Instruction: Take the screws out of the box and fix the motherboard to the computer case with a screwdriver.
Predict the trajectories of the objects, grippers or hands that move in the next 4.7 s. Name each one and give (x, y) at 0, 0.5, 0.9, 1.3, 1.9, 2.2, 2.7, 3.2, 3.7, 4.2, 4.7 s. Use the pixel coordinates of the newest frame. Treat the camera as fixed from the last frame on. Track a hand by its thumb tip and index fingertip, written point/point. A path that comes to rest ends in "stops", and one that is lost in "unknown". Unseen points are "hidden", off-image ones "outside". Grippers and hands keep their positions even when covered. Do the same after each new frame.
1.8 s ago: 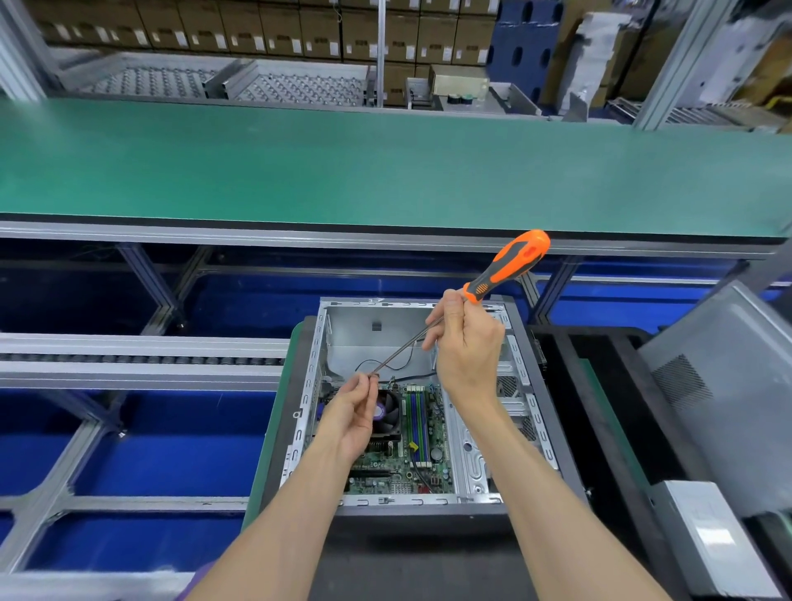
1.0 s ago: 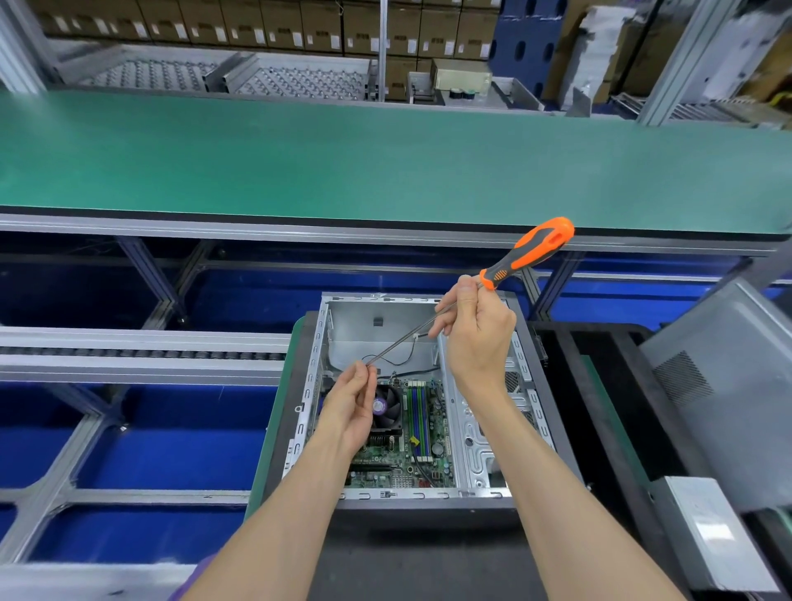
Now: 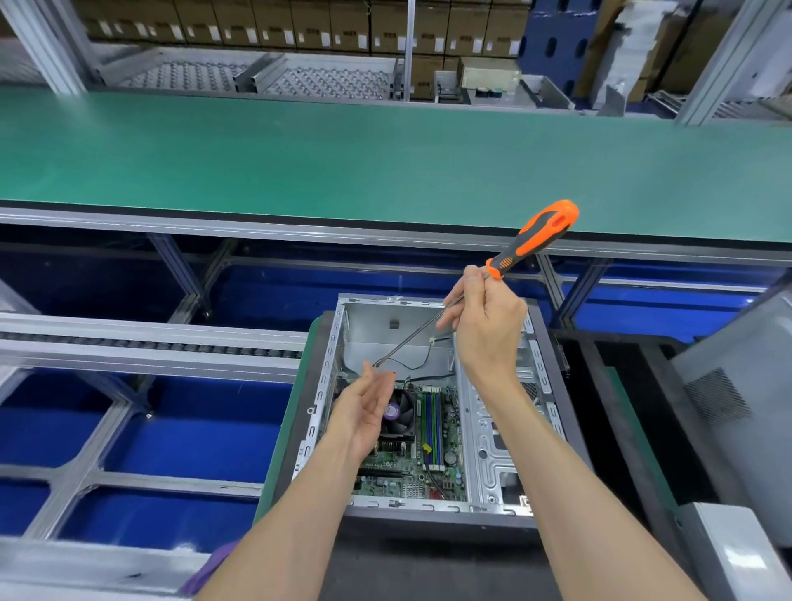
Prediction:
orange and black screwdriver: (491, 270) (443, 279) (410, 283) (388, 294) (374, 300) (370, 300) (392, 277) (425, 248) (430, 245) stops
small metal screw: (375, 364) (381, 367) (366, 366) (357, 373) (355, 369) (354, 367) (353, 363) (368, 365) (365, 357) stops
left hand: (369, 363)/(381, 370) (355, 396)/(353, 378) (351, 402)/(346, 375) (347, 408)/(355, 392) (349, 410)/(357, 413) (349, 410)/(356, 413) (354, 388)/(359, 384) (356, 377)/(371, 369) (363, 361)/(374, 359) stops
right hand: (477, 266)/(452, 297) (432, 277)/(422, 307) (399, 281)/(394, 310) (379, 291)/(379, 320) (365, 299)/(369, 323) (361, 298)/(366, 323) (381, 274)/(379, 303) (414, 248)/(405, 281) (418, 243)/(407, 277) (424, 247)/(408, 278) (417, 247)/(403, 276)

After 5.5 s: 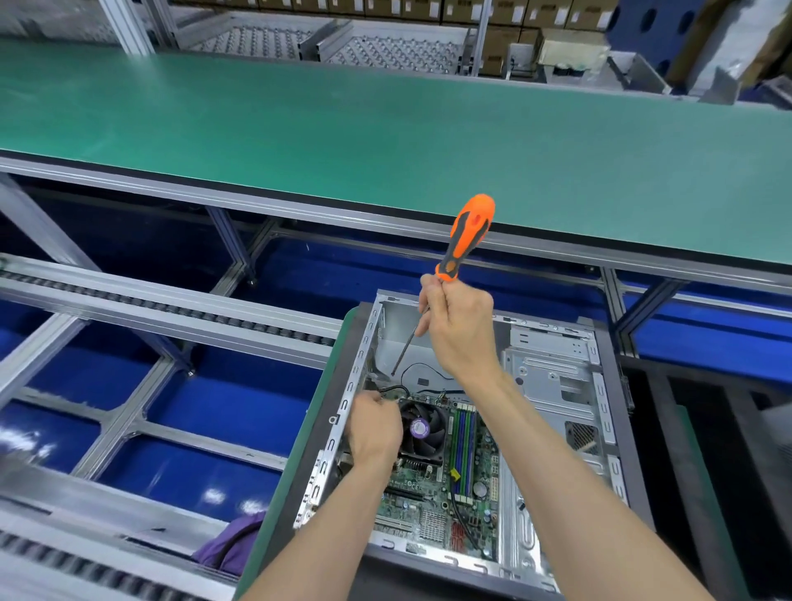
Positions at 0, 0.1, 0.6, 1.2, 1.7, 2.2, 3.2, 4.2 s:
orange and black screwdriver: (444, 275) (433, 286) (415, 300) (394, 311) (394, 309) (405, 298) (398, 297) (395, 300)
left hand: (381, 409)/(385, 400) (380, 413)/(384, 416) (379, 415)/(382, 413) (385, 403)/(390, 393) (375, 339)/(379, 350) (403, 338)/(396, 351) (394, 338)/(389, 357) (384, 345)/(393, 354)
right hand: (433, 274)/(427, 308) (422, 284)/(418, 315) (408, 298)/(405, 326) (380, 309)/(396, 339) (376, 312)/(389, 337) (389, 294)/(404, 282) (387, 299)/(396, 285) (365, 290)/(400, 282)

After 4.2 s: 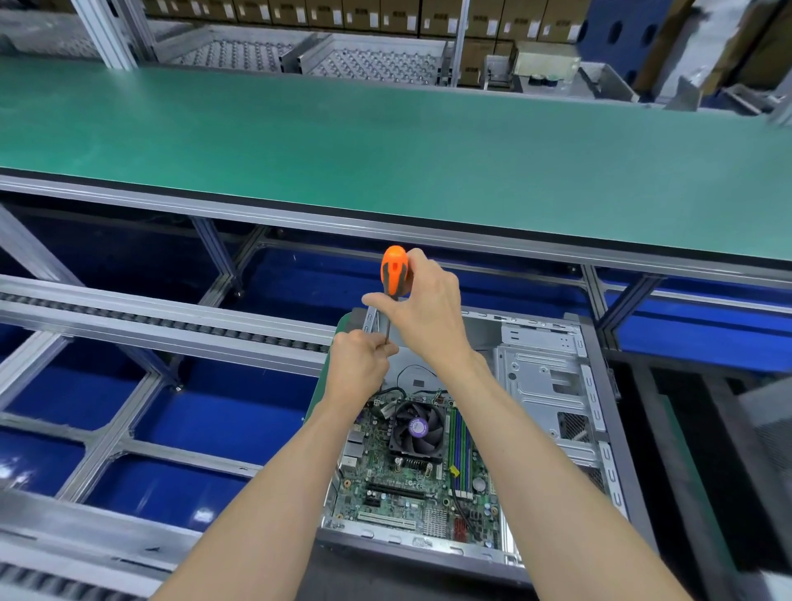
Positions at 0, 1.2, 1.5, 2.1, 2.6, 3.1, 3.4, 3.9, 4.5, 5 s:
orange and black screwdriver: (391, 301) (391, 298) (389, 297) (388, 301) (391, 296) (407, 262) (457, 202) (464, 220) (475, 213) (490, 207)
small metal screw: hidden hidden hidden hidden hidden hidden hidden (409, 395) (411, 377) (402, 374)
left hand: (380, 346)/(390, 355) (380, 347)/(378, 365) (382, 349)/(378, 365) (383, 347)/(385, 360) (389, 341)/(387, 359) (404, 343)/(399, 362) (383, 353)/(408, 362) (413, 406)/(426, 359) (410, 381)/(418, 380) (402, 376)/(412, 370)
right hand: (363, 292)/(396, 283) (366, 292)/(396, 275) (377, 292)/(394, 269) (362, 294)/(391, 278) (380, 289)/(398, 281) (397, 279)/(403, 291) (438, 281)/(429, 299) (442, 299)/(434, 315) (444, 292)/(433, 309) (449, 287)/(435, 306)

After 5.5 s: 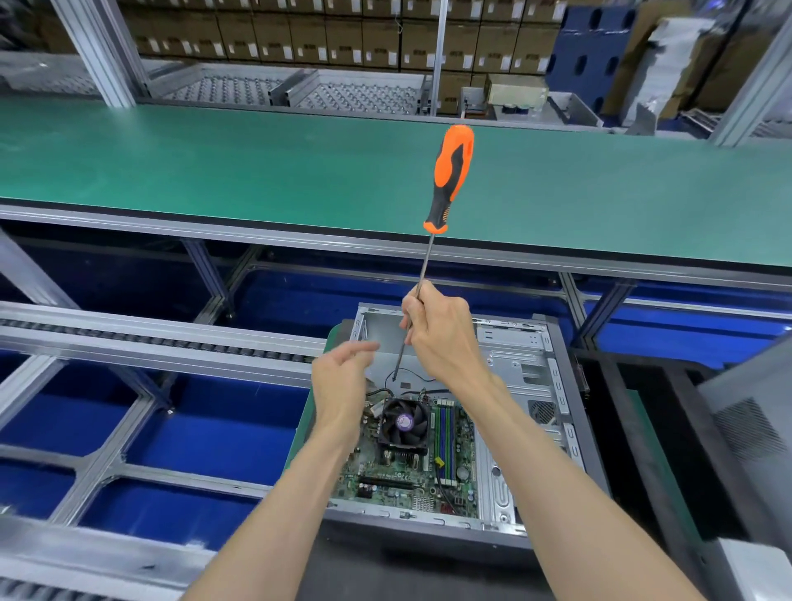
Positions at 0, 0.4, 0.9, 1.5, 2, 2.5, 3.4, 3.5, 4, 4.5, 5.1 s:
orange and black screwdriver: (434, 230) (389, 283) (347, 321) (374, 336) (382, 317) (375, 314) (335, 331) (333, 330) (323, 333) stops
small metal screw: (395, 378) (378, 396) hidden hidden hidden hidden hidden hidden hidden hidden hidden
left hand: (371, 356)/(380, 341) (388, 374)/(384, 375) (371, 408)/(368, 414) (325, 453)/(338, 417) (315, 435)/(315, 418) (313, 381)/(315, 375) (335, 357)/(338, 349) (333, 356)/(336, 351) (326, 357)/(330, 349) (321, 363)/(325, 357) (321, 368)/(329, 367)
right hand: (417, 295)/(409, 310) (384, 292)/(385, 310) (332, 319)/(349, 311) (349, 315)/(371, 320) (364, 298)/(382, 304) (360, 294)/(379, 298) (321, 314)/(337, 311) (319, 313)/(336, 311) (306, 317)/(327, 309) (289, 311)/(306, 282) (292, 313)/(309, 296)

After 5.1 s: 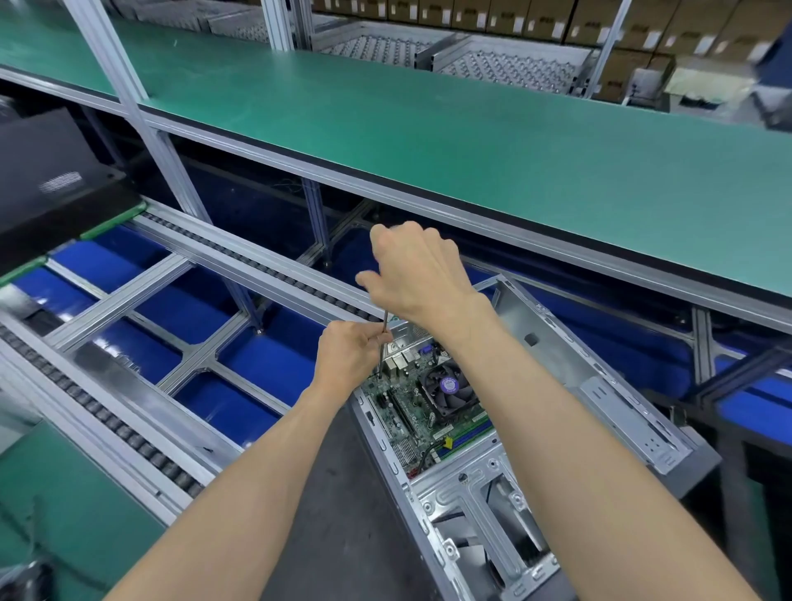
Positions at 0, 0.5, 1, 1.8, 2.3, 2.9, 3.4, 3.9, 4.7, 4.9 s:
left hand: (381, 330)/(389, 332) (381, 335)/(391, 332) (382, 334)/(388, 340) (376, 339)/(385, 344) (380, 336)/(388, 340) (381, 336)/(389, 338) (379, 333)/(379, 345) (398, 330)/(396, 333) (389, 330)/(374, 354) (391, 329)/(382, 351)
right hand: (364, 264)/(384, 251) (374, 262)/(383, 252) (373, 276)/(369, 254) (369, 258)/(385, 246) (382, 271)/(378, 255) (386, 270)/(384, 254) (378, 268)/(383, 253) (402, 278)/(392, 263) (394, 274)/(384, 260) (398, 259)/(403, 252)

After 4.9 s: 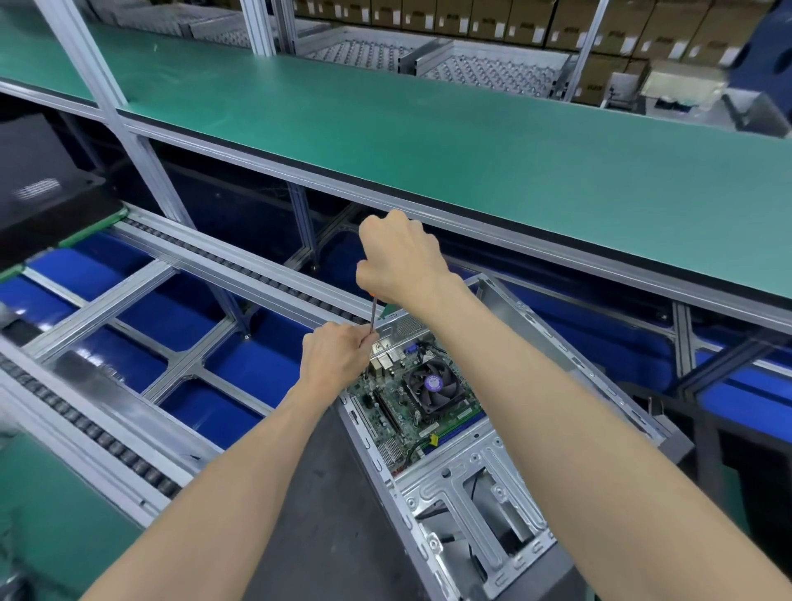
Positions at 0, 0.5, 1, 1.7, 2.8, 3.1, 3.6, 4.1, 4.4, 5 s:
orange and black screwdriver: (375, 289) (376, 290) (377, 288) (385, 288) (437, 217) (450, 217) (451, 166) (468, 158) (481, 140) (490, 142)
small metal screw: hidden hidden hidden hidden (326, 345) (339, 346) (362, 347) (386, 349) (396, 330) (393, 322)
left hand: (373, 329)/(365, 351) (373, 329)/(360, 350) (371, 330)/(363, 348) (379, 329)/(378, 330) (307, 301)/(345, 297) (364, 323)/(386, 332) (387, 301)/(417, 302) (364, 307)/(412, 295) (386, 324)/(401, 327) (386, 325)/(392, 320)
right hand: (376, 258)/(380, 251) (366, 247)/(380, 242) (373, 267)/(375, 252) (381, 267)/(383, 247) (452, 157)/(454, 121) (466, 154)/(477, 119) (411, 270)/(409, 285) (408, 271)/(399, 292) (418, 255)/(409, 274) (419, 252)/(409, 273)

